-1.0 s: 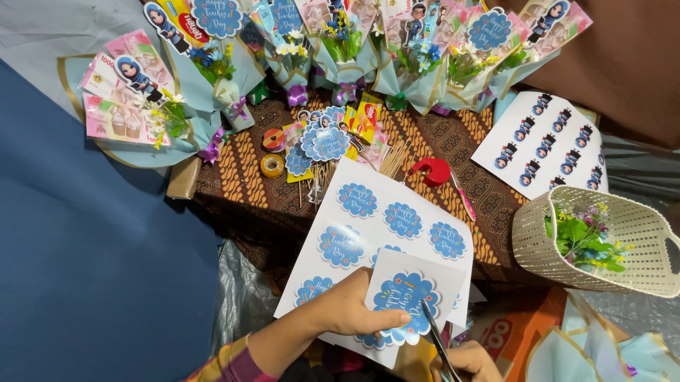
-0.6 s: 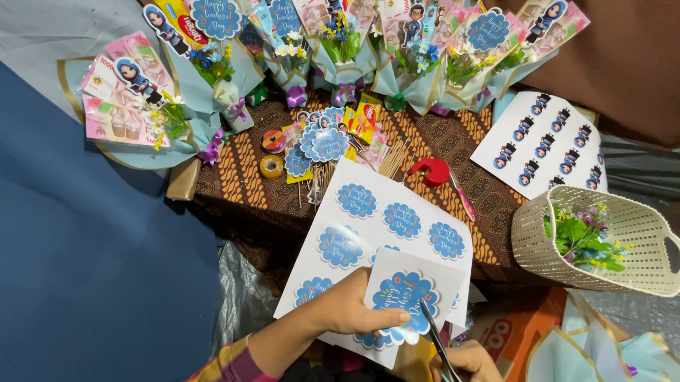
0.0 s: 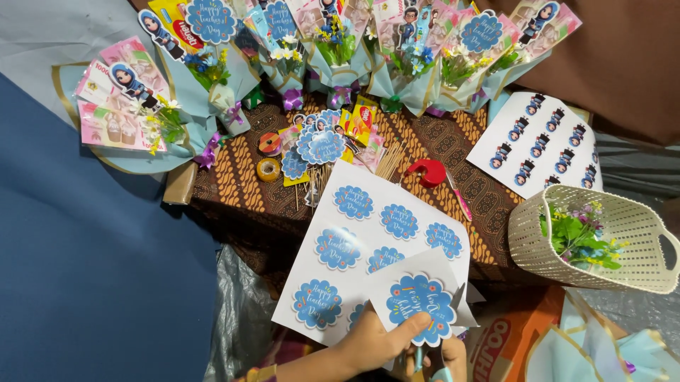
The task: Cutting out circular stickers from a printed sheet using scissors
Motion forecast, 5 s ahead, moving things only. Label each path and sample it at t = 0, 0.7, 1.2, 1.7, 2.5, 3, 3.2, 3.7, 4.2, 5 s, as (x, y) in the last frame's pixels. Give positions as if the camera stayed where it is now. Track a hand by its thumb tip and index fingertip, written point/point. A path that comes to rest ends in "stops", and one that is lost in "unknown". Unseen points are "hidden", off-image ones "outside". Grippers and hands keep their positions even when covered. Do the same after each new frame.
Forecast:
paper square with blue scalloped sticker: (421, 309) (441, 327) (437, 329) (438, 336) (421, 330) (420, 295) (407, 300) (413, 311) stops
scissors with teal handles: (447, 342) hidden hidden (462, 342) (455, 338) (441, 333) (429, 336) (441, 344) stops
left hand: (421, 321)/(427, 316) (415, 322)/(419, 320) (412, 324)/(413, 329) (413, 327)/(408, 336) (399, 319)/(393, 325) (409, 306)/(410, 294) (402, 303)/(401, 305) (408, 310)/(406, 314) (405, 309)/(408, 313) (401, 312)/(401, 307)

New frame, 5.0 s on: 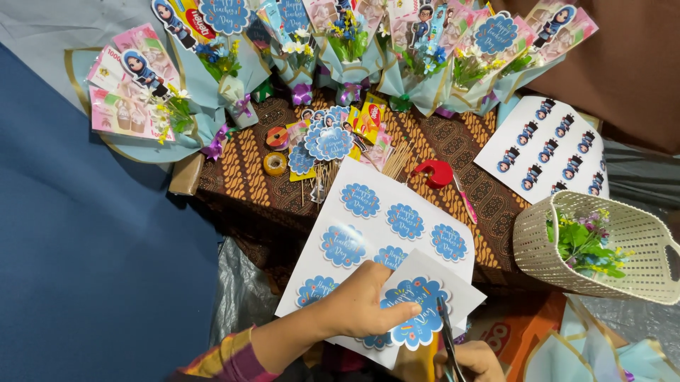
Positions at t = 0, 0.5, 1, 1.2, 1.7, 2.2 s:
paper square with blue scalloped sticker: (416, 309) (414, 307) (414, 308) (412, 308) (425, 309) (430, 314)
left hand: (409, 307)/(409, 302) (407, 307)/(408, 300) (405, 309)/(408, 300) (405, 308)/(409, 299) (418, 312)/(420, 302) (424, 320)/(431, 311)
right hand: (442, 376)/(435, 369) (441, 373)/(437, 375) (435, 376)/(437, 381) (434, 375)/(437, 381) (419, 359)/(418, 352) (431, 354)/(423, 339)

